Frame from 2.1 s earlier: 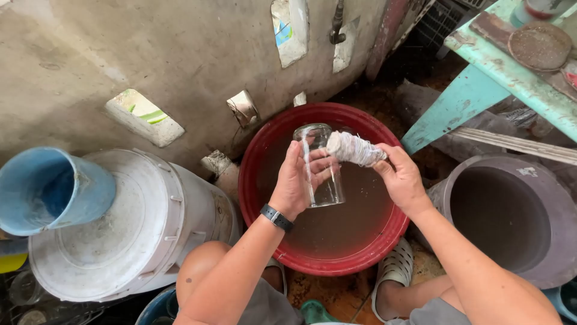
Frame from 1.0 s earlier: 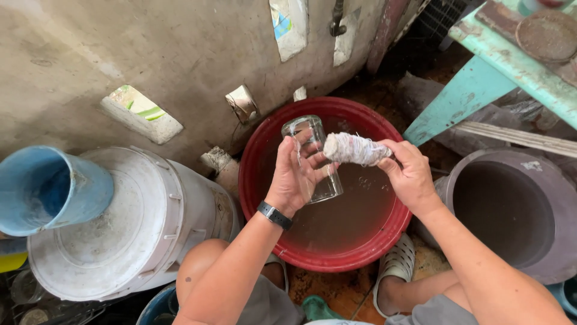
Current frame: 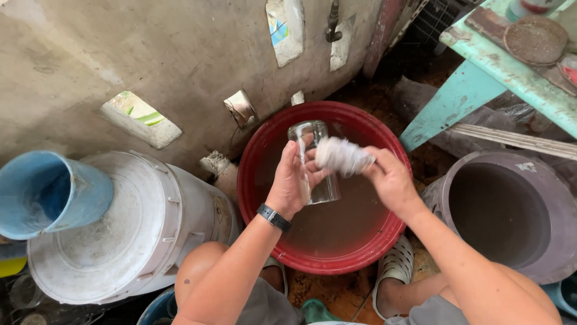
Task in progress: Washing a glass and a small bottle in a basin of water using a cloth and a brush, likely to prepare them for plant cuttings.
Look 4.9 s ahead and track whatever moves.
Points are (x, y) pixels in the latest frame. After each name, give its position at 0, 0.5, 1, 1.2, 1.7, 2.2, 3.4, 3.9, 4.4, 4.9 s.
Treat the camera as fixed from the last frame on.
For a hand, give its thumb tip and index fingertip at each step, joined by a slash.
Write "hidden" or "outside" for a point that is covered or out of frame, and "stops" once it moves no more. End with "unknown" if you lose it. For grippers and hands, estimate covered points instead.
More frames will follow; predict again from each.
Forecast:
clear drinking glass: (315, 162) (332, 181) (316, 162) (314, 164) (317, 163) (326, 173) (322, 173) (327, 187) (298, 155) (308, 155)
cloth-wrapped bottle brush: (352, 158) (354, 144) (327, 198) (353, 153) (339, 176) (338, 171) (345, 167) (361, 146) (439, 168) (464, 205)
left hand: (290, 140)/(311, 135) (312, 151)/(332, 149) (296, 145)/(316, 141) (291, 141)/(312, 138) (295, 140)/(315, 137) (307, 147)/(324, 144) (303, 146)/(320, 141) (316, 153)/(333, 156) (271, 134)/(289, 135) (291, 138)/(288, 129)
right hand: (357, 167)/(359, 152) (361, 155)/(361, 140) (340, 204)/(336, 178) (363, 165)/(363, 147) (346, 187)/(344, 165) (342, 180)/(342, 158) (356, 172)/(357, 153) (384, 160)/(374, 144) (456, 172)/(457, 166) (470, 231)/(479, 217)

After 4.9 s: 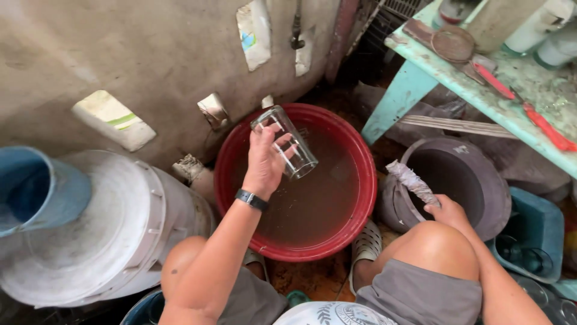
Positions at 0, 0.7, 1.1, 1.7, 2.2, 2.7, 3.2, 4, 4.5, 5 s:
clear drinking glass: (285, 142) (266, 132) (288, 139) (291, 146) (291, 144) (286, 144) (283, 142) (284, 143) (250, 123) (259, 134)
cloth-wrapped bottle brush: (417, 186) (348, 158) (314, 158) (305, 163) (300, 159) (298, 156) (297, 153) (293, 160) (315, 160) (415, 171)
left hand: (269, 126)/(265, 121) (243, 121)/(239, 122) (271, 128)/(255, 123) (275, 133)/(291, 127) (268, 125)/(286, 131) (252, 126)/(269, 123) (249, 126)/(268, 120) (250, 125)/(272, 126) (223, 116)/(230, 111) (232, 121)/(243, 121)
right hand: (425, 207)/(430, 195) (366, 174)/(367, 158) (327, 179)/(328, 162) (320, 184)/(311, 191) (318, 180)/(309, 186) (315, 176)/(315, 167) (316, 175)/(319, 160) (311, 182)/(304, 189) (347, 173)/(346, 178) (431, 196)/(431, 187)

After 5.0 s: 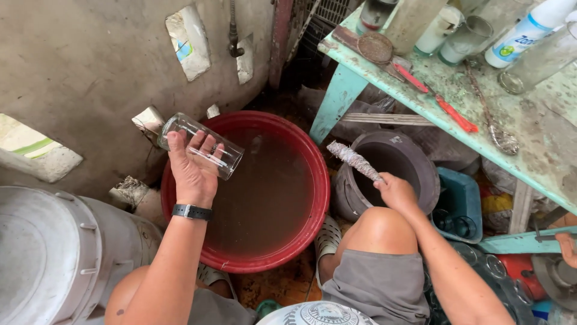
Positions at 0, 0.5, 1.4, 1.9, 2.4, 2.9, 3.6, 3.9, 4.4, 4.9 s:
clear drinking glass: (202, 145) (211, 153) (241, 188) (243, 209) (253, 217) (248, 164) (225, 148) (234, 147) (267, 149) (292, 158)
left hand: (170, 135)/(183, 134) (187, 138)/(193, 141) (254, 194)/(239, 186) (255, 223)/(235, 217) (273, 229)/(257, 211) (262, 166)/(230, 157) (215, 137)/(195, 129) (225, 135)/(207, 123) (283, 170)/(255, 130) (289, 178)/(281, 138)
right hand: (375, 185)/(375, 177) (365, 196)/(372, 182) (290, 213)/(292, 204) (299, 219)/(302, 209) (301, 219)/(305, 211) (299, 211)/(301, 202) (289, 200)/(287, 185) (290, 171)/(289, 156) (288, 161)/(288, 133) (271, 179)/(292, 139)

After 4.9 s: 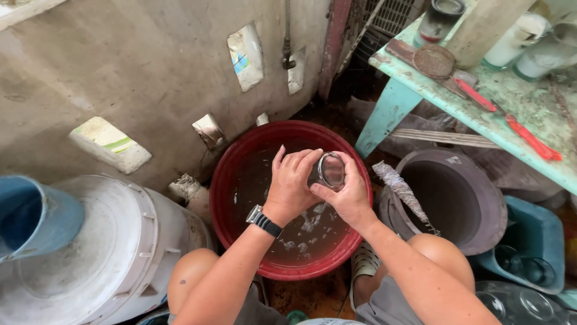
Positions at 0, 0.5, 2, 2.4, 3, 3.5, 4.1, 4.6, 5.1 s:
clear drinking glass: (330, 171) (438, 169) (435, 203) (438, 208) (480, 229) (500, 231) (490, 226) (528, 241) outside
left hand: (325, 190)/(320, 150) (307, 177)/(293, 137) (315, 177)/(309, 142) (307, 214)/(304, 175) (288, 233)/(288, 210) (279, 229)/(275, 207) (280, 226)/(278, 205) (285, 229)/(283, 206) (289, 232)/(288, 208)
right hand: (307, 189)/(332, 151) (411, 177)/(447, 155) (456, 198)/(447, 208) (451, 195)/(452, 199) (490, 220)/(503, 212) (514, 235)/(534, 223) (491, 229)/(511, 215) (535, 253)/(550, 237) outside

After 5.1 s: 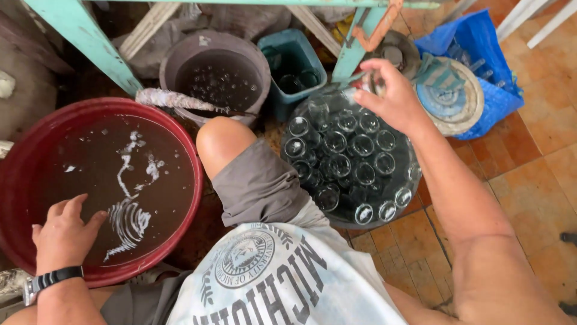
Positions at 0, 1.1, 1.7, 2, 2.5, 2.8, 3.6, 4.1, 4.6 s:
clear drinking glass: (368, 86) (357, 189) (354, 199) (352, 196) (352, 195) (351, 197) (352, 205) stops
left hand: (103, 213)/(84, 196) (106, 215)/(85, 197) (106, 215)/(86, 195) (107, 218)/(84, 198) (110, 218)/(92, 199) (113, 219)/(95, 199) (116, 221)/(100, 200) stops
right hand: (357, 93)/(361, 69) (352, 199)/(358, 176) (348, 208)/(350, 189) (346, 207)/(350, 187) (341, 205)/(348, 181) (342, 210)/(349, 184) (348, 220)/(352, 189) (350, 218)/(353, 193) (364, 175)/(364, 158)

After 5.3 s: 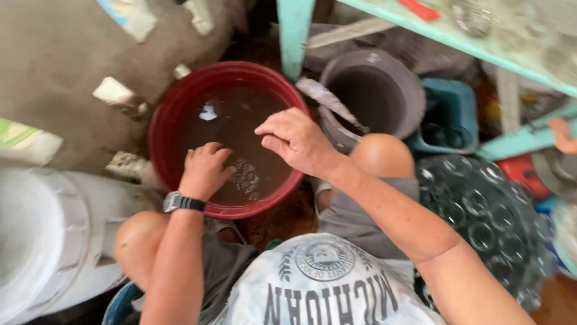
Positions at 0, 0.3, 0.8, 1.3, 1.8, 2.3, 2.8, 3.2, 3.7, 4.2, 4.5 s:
small glass bottle with label: hidden hidden hidden (158, 306) (158, 306) (166, 289) (158, 300) (155, 313) (150, 321) (155, 312) (147, 311)
left hand: (233, 170)/(229, 151) (234, 174)/(228, 159) (213, 150)/(206, 138) (92, 318)/(85, 300) (172, 316)/(159, 306) (175, 295)/(182, 296) (167, 302)/(174, 306) (154, 311)/outside outside outside outside
right hand: (262, 138)/(255, 132) (273, 181)/(274, 174) (269, 186)/(265, 175) (278, 185)/(275, 173) (281, 189)/(278, 176) (279, 190)/(275, 179) (277, 189)/(272, 178) (278, 190)/(272, 178) (279, 191)/(274, 180) (282, 190)/(277, 179) (283, 189)/(278, 177)

